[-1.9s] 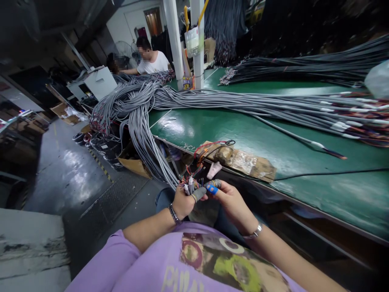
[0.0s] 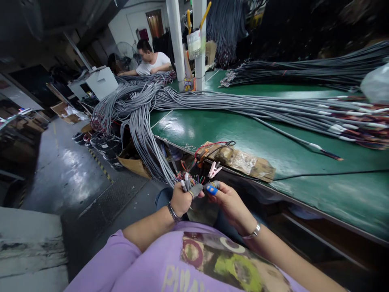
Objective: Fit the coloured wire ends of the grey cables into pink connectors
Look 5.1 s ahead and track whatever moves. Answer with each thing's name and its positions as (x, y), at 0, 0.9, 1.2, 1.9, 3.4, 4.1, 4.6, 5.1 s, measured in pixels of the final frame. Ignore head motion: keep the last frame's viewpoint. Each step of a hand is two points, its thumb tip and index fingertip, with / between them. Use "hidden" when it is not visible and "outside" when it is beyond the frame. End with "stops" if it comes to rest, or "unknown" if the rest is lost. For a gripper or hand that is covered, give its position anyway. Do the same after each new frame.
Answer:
bundle of grey cables with coloured wire ends: (187, 182) (192, 177) (193, 178) (189, 177) (180, 177) (198, 203) (162, 191) (189, 187)
left hand: (203, 185)/(203, 194) (212, 179)/(207, 186) (211, 179)/(207, 187) (204, 178)/(204, 186) (195, 179)/(197, 183) (200, 214)/(207, 198) (179, 192)/(183, 191) (204, 194)/(204, 191)
right hand: (208, 187)/(211, 192) (222, 166)/(211, 173) (221, 164)/(213, 168) (220, 166)/(214, 171) (225, 176)/(217, 179) (202, 214)/(204, 208) (204, 197)/(202, 195) (194, 210)/(194, 210)

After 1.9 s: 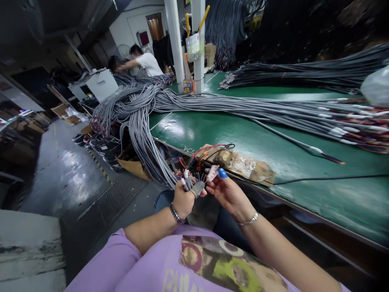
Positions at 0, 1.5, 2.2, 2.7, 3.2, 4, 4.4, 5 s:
bundle of grey cables with coloured wire ends: (187, 181) (178, 180) (197, 208) (160, 195) (187, 191) (193, 195) (194, 196) (185, 191)
left hand: (203, 182)/(203, 190) (194, 183)/(195, 187) (199, 219)/(205, 202) (177, 196)/(181, 195) (202, 199)/(202, 195) (210, 208)/(200, 206) (211, 210)/(206, 209) (202, 196)/(200, 203)
right hand: (219, 170)/(212, 175) (224, 180)/(216, 183) (201, 220)/(202, 213) (203, 202)/(201, 199) (192, 215)/(193, 215) (200, 198)/(204, 200) (203, 198)/(204, 200) (205, 194)/(204, 197)

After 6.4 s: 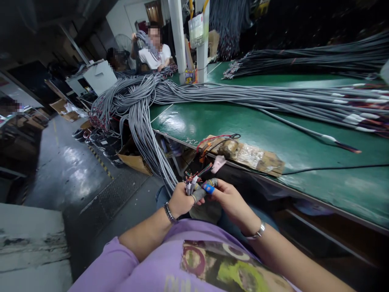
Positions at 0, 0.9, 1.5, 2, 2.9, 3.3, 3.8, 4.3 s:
bundle of grey cables with coloured wire ends: (190, 186) (189, 184) (188, 175) (194, 168) (187, 171) (192, 171) (194, 180) (199, 182)
left hand: (210, 191)/(204, 199) (208, 189)/(204, 196) (209, 182)/(203, 189) (216, 177)/(208, 184) (209, 175)/(205, 183) (212, 175)/(208, 184) (213, 184)/(207, 195) (217, 194)/(208, 198)
right hand: (204, 185)/(206, 190) (205, 185)/(208, 191) (227, 167)/(217, 175) (224, 155)/(215, 166) (222, 158)/(215, 164) (221, 157)/(214, 165) (216, 175)/(214, 183) (214, 178)/(213, 183)

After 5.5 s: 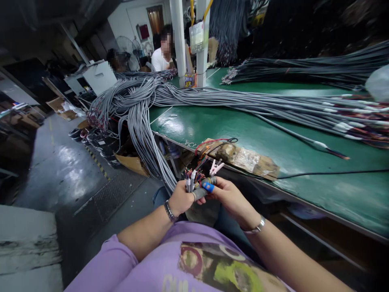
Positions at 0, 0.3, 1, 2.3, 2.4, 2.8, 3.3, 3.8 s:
bundle of grey cables with coloured wire ends: (190, 182) (190, 182) (195, 171) (191, 174) (190, 176) (190, 173) (193, 172) (189, 177)
left hand: (211, 190)/(204, 198) (209, 188)/(205, 196) (217, 182)/(209, 189) (214, 184)/(206, 191) (212, 184)/(206, 192) (213, 180)/(206, 188) (214, 179)/(208, 188) (210, 181)/(206, 189)
right hand: (204, 184)/(204, 188) (206, 182)/(207, 189) (223, 161)/(209, 171) (227, 160)/(211, 168) (223, 162)/(213, 168) (223, 160)/(214, 170) (220, 161)/(211, 170) (219, 165)/(213, 169)

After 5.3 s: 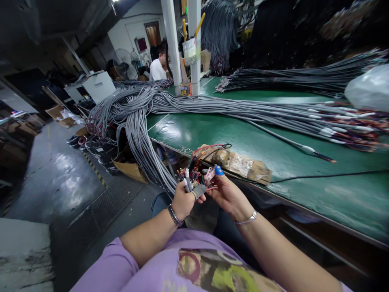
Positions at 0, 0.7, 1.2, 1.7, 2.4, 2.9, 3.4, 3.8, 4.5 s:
bundle of grey cables with coloured wire ends: (188, 182) (186, 189) (191, 190) (189, 193) (184, 181) (190, 180) (189, 184) (189, 187) (188, 188)
left hand: (207, 185)/(204, 192) (204, 191)/(201, 198) (210, 199)/(203, 204) (211, 204)/(204, 206) (204, 188)/(200, 196) (211, 187)/(206, 195) (209, 190)/(205, 199) (209, 196)/(204, 202) (208, 194)/(203, 204)
right hand: (216, 166)/(209, 175) (211, 182)/(206, 185) (206, 193)/(204, 194) (200, 191)/(202, 197) (216, 170)/(210, 176) (216, 165)/(206, 176) (223, 166)/(210, 175) (204, 188)/(204, 192) (203, 187)/(204, 193)

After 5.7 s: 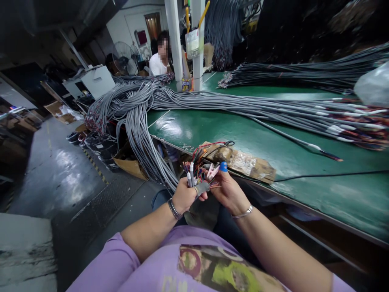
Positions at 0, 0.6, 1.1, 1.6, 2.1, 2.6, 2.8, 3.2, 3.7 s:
bundle of grey cables with coloured wire ends: (191, 178) (193, 189) (189, 186) (186, 178) (191, 176) (190, 186) (195, 187) (189, 186) (184, 186)
left hand: (211, 182)/(207, 191) (212, 199)/(205, 205) (207, 192)/(203, 201) (207, 183)/(203, 191) (211, 182)/(206, 191) (210, 192)/(204, 201) (215, 203)/(205, 206) (209, 193)/(203, 201) (204, 192)/(201, 199)
right hand: (222, 162)/(209, 169) (206, 190)/(208, 194) (211, 191)/(209, 193) (218, 164)/(209, 174) (220, 162)/(211, 170) (206, 186)/(206, 190) (203, 190)/(201, 193) (208, 192)/(208, 193) (204, 191)/(207, 196)

